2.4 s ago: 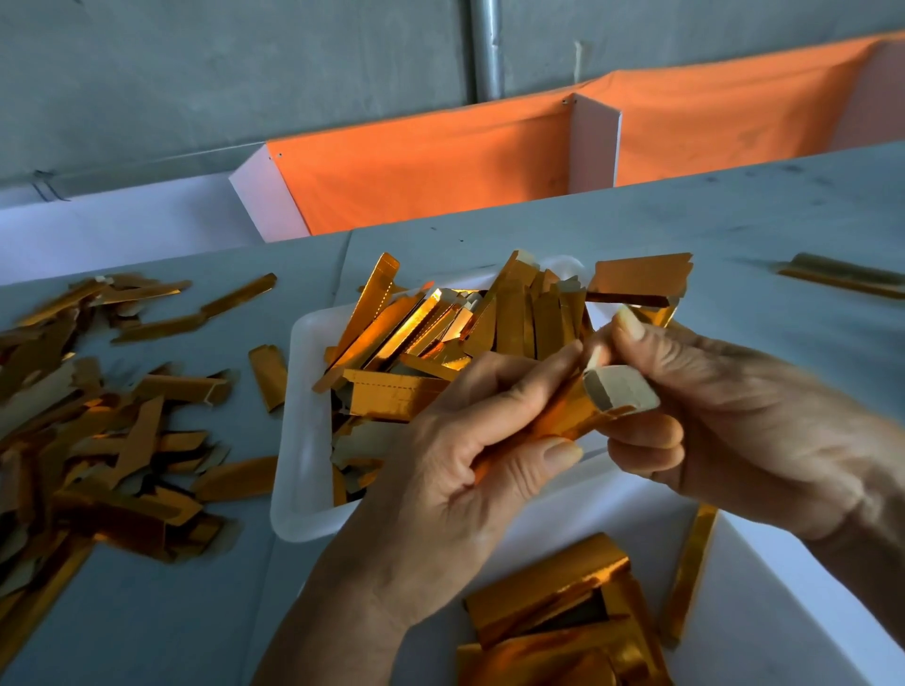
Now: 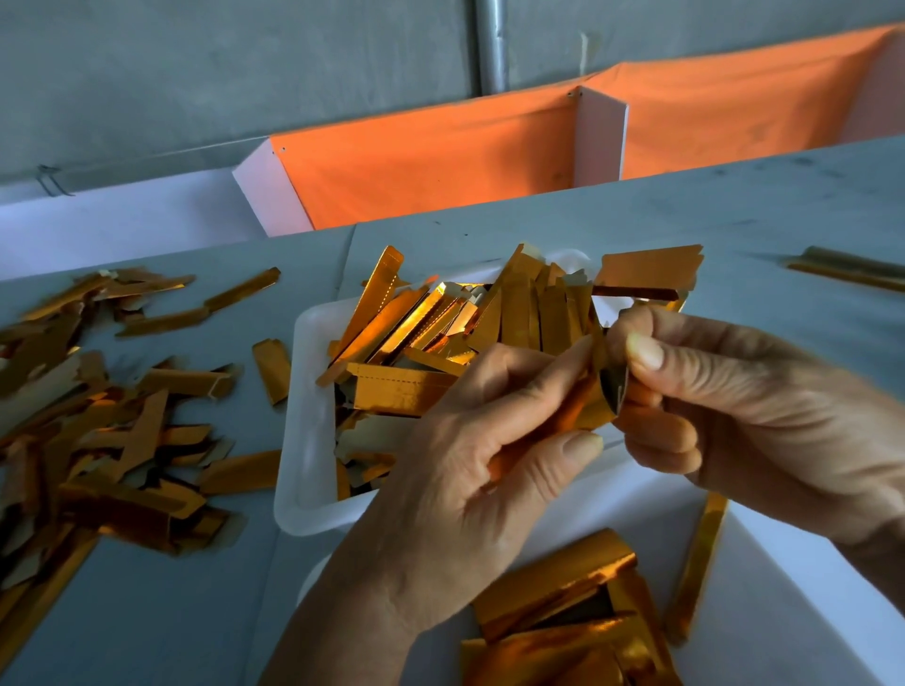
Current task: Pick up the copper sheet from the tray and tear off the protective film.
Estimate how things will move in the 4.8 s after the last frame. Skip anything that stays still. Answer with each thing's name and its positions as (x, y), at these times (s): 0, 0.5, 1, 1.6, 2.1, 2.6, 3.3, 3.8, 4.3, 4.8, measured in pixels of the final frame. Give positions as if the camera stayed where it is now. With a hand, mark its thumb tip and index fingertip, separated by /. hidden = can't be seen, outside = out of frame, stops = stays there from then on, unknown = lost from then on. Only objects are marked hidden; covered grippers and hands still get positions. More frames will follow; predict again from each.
copper foil sleeve: (568, 407) (549, 416) (546, 412) (543, 418) (550, 418) (556, 414) (585, 401) (600, 399) (556, 394) (580, 401)
left hand: (597, 430)/(614, 337) (598, 439)/(569, 378) (597, 443)/(571, 381) (605, 453)/(571, 387) (614, 447)/(591, 382) (609, 445)/(601, 368) (586, 412)/(589, 332) (592, 405)/(598, 332) (575, 404)/(564, 346) (581, 412)/(573, 363)

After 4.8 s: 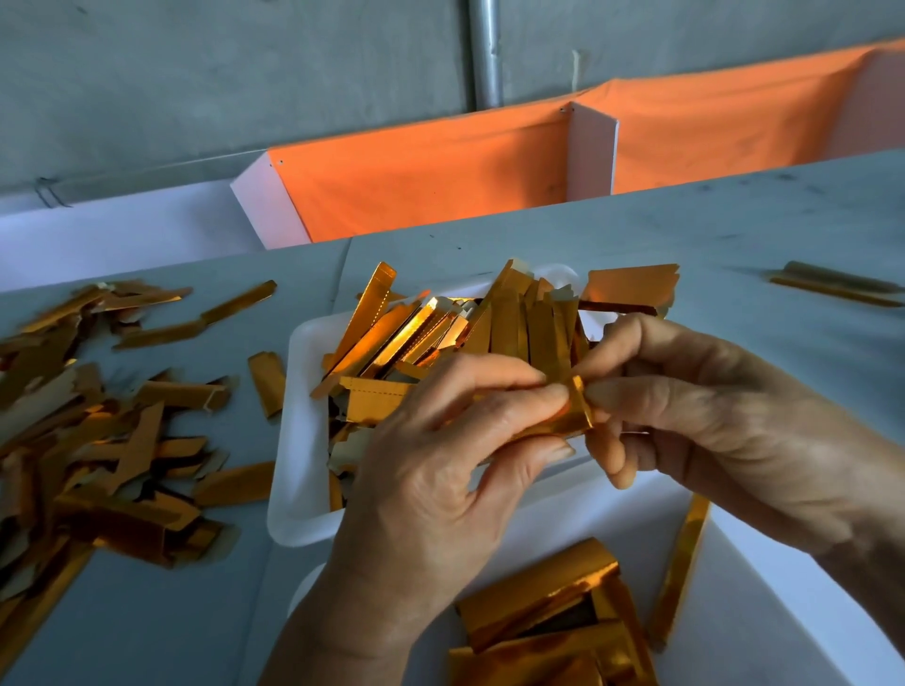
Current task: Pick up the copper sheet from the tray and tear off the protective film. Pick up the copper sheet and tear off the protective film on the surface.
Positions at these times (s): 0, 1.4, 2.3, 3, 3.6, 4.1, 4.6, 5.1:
copper foil sleeve: (557, 416) (541, 425) (553, 420) (554, 421) (520, 407) (571, 496) (640, 606) (640, 606)
left hand: (558, 425)/(551, 379) (569, 439)/(570, 394) (563, 429)/(569, 382) (566, 429)/(576, 382) (548, 409)/(551, 342) (472, 358)/(492, 335) (485, 422)/(494, 418) (482, 404)/(488, 402)
right hand: (576, 425)/(584, 391) (608, 403)/(560, 385) (609, 413)/(562, 378) (609, 402)/(567, 377) (623, 366)/(565, 357) (639, 437)/(593, 411) (469, 340)/(446, 353) (450, 351)/(430, 336)

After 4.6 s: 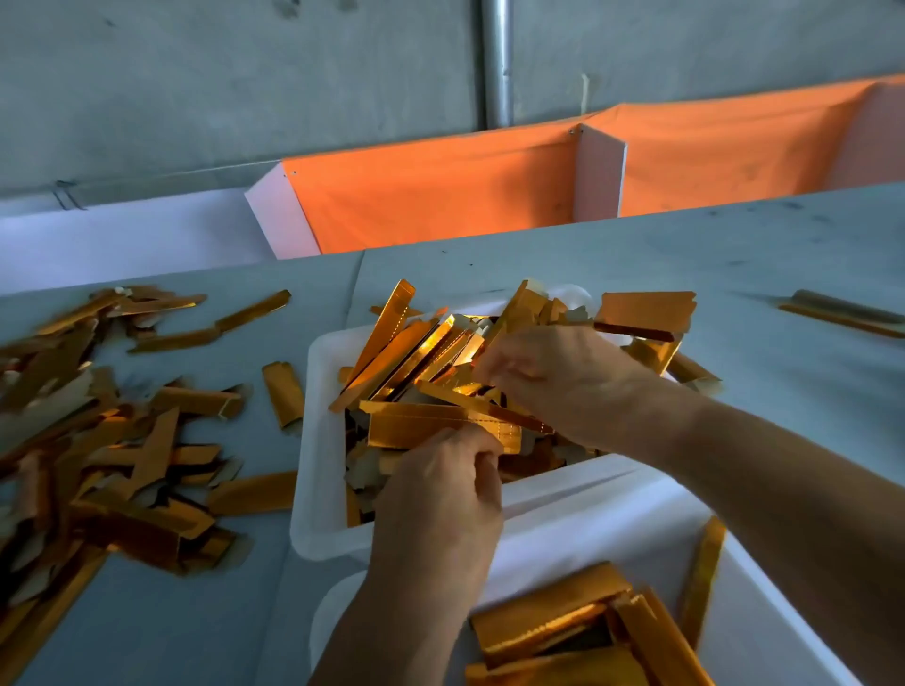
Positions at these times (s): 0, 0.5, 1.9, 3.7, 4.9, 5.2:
copper foil sleeve: hidden (455, 345) (452, 332) (470, 359) (544, 365) (573, 349)
left hand: (504, 442)/(513, 438) (503, 424)/(506, 421) (472, 405)/(478, 411) (500, 402)/(461, 298) (550, 401)/(530, 327) (567, 407)/(556, 336)
right hand: (490, 360)/(467, 372) (466, 368)/(445, 352) (490, 313)/(486, 311) (499, 319)/(463, 349) (576, 376)/(545, 377) (617, 298)/(548, 334)

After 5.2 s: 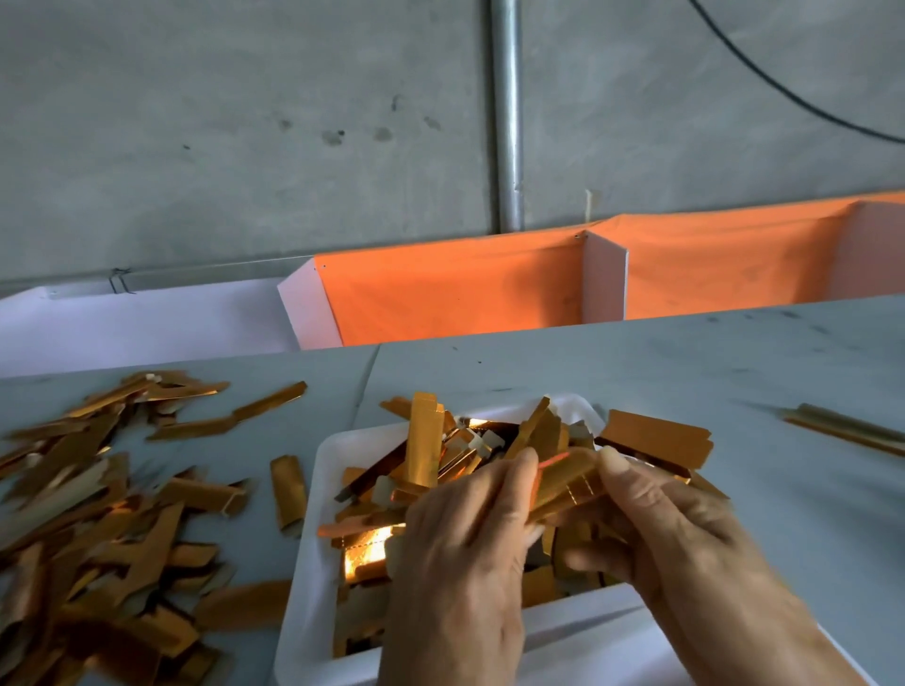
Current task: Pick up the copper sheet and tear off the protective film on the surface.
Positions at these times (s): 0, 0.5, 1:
left hand: (556, 544)/(547, 466) (604, 539)/(580, 405) (591, 552)/(577, 454)
right hand: (595, 446)/(537, 469) (606, 486)/(587, 488) (618, 489)/(592, 491)

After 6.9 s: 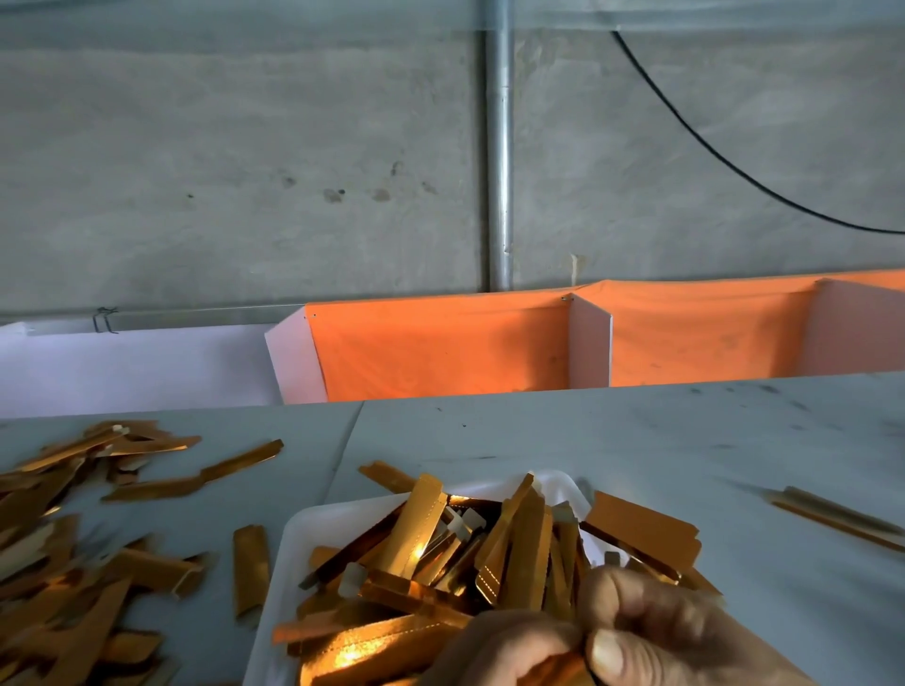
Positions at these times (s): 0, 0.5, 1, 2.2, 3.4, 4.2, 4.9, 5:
copper foil sleeve: hidden hidden (530, 681) (559, 664) (578, 678) (542, 685) (496, 624) (506, 616)

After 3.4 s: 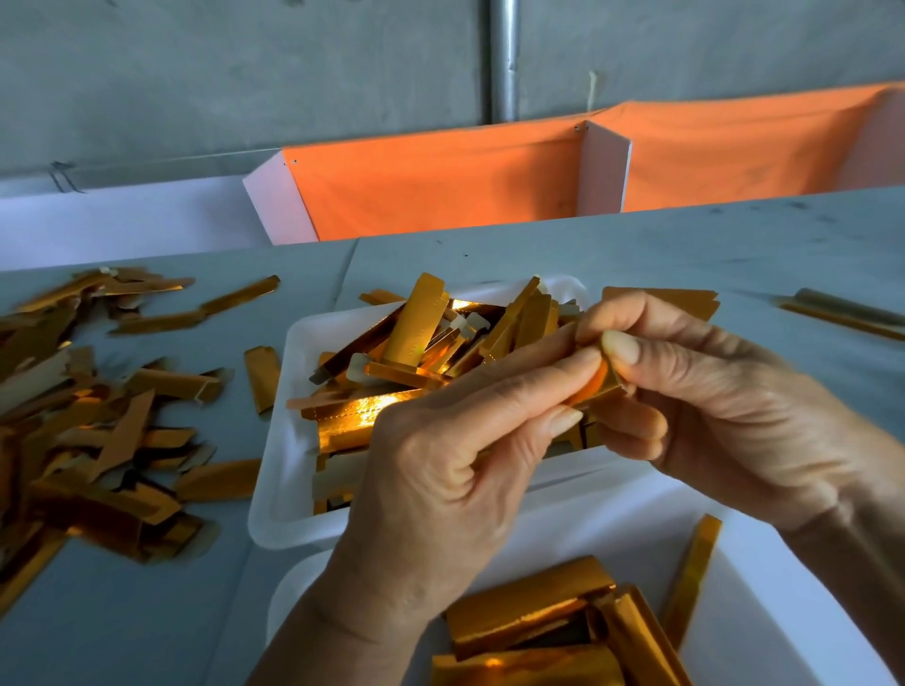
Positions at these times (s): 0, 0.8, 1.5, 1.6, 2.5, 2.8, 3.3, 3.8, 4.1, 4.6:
copper foil sleeve: (591, 385) (552, 398) (506, 353) (516, 344) (563, 378) (586, 368) (582, 383) (566, 373) (566, 378) (570, 380)
left hand: (564, 411)/(574, 343) (581, 415)/(579, 326) (536, 362)/(514, 270) (525, 366)/(531, 278) (578, 395)/(572, 313) (592, 399)/(586, 297) (591, 408)/(593, 311) (577, 392)/(570, 301) (581, 402)/(579, 305) (578, 403)/(577, 305)
right hand: (621, 355)/(587, 343) (605, 318)/(549, 400) (465, 480)/(502, 429) (469, 475)/(517, 432) (608, 337)/(582, 342) (623, 320)/(599, 344) (577, 353)/(592, 366) (655, 377)/(585, 354) (591, 396)/(604, 371) (641, 366)/(586, 352)

